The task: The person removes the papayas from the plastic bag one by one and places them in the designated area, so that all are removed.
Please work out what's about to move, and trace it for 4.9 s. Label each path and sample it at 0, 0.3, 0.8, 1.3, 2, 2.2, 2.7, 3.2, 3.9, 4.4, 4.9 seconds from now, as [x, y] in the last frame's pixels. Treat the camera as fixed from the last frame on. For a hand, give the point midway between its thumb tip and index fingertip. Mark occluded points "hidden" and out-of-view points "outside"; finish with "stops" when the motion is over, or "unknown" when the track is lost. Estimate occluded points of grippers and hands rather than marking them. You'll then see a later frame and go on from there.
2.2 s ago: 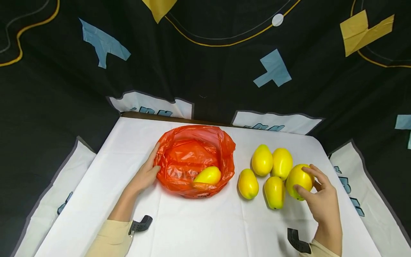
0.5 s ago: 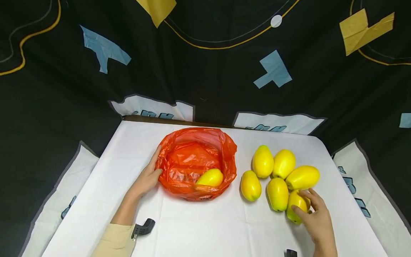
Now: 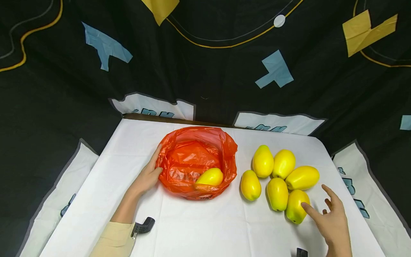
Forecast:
yellow papaya: [209, 178] [209, 178] [209, 178] [209, 178] [209, 178] [209, 178] [209, 178] [209, 178] [207, 177] [205, 167] [198, 159]
right hand: [308, 192] [321, 179] [308, 151] [287, 136] [243, 124] [233, 124] [208, 131] [194, 156] [197, 174] [194, 158] [190, 157]

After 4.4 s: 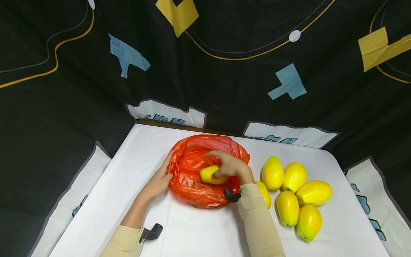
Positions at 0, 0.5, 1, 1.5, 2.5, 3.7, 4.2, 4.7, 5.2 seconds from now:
yellow papaya: [214, 175] [208, 166] [207, 165] [213, 158] [259, 141] [316, 158] [332, 175] [342, 197] [345, 219]
right hand: [204, 165] [200, 164] [200, 165] [206, 157] [253, 141] [312, 155] [329, 171] [337, 192] [342, 211]

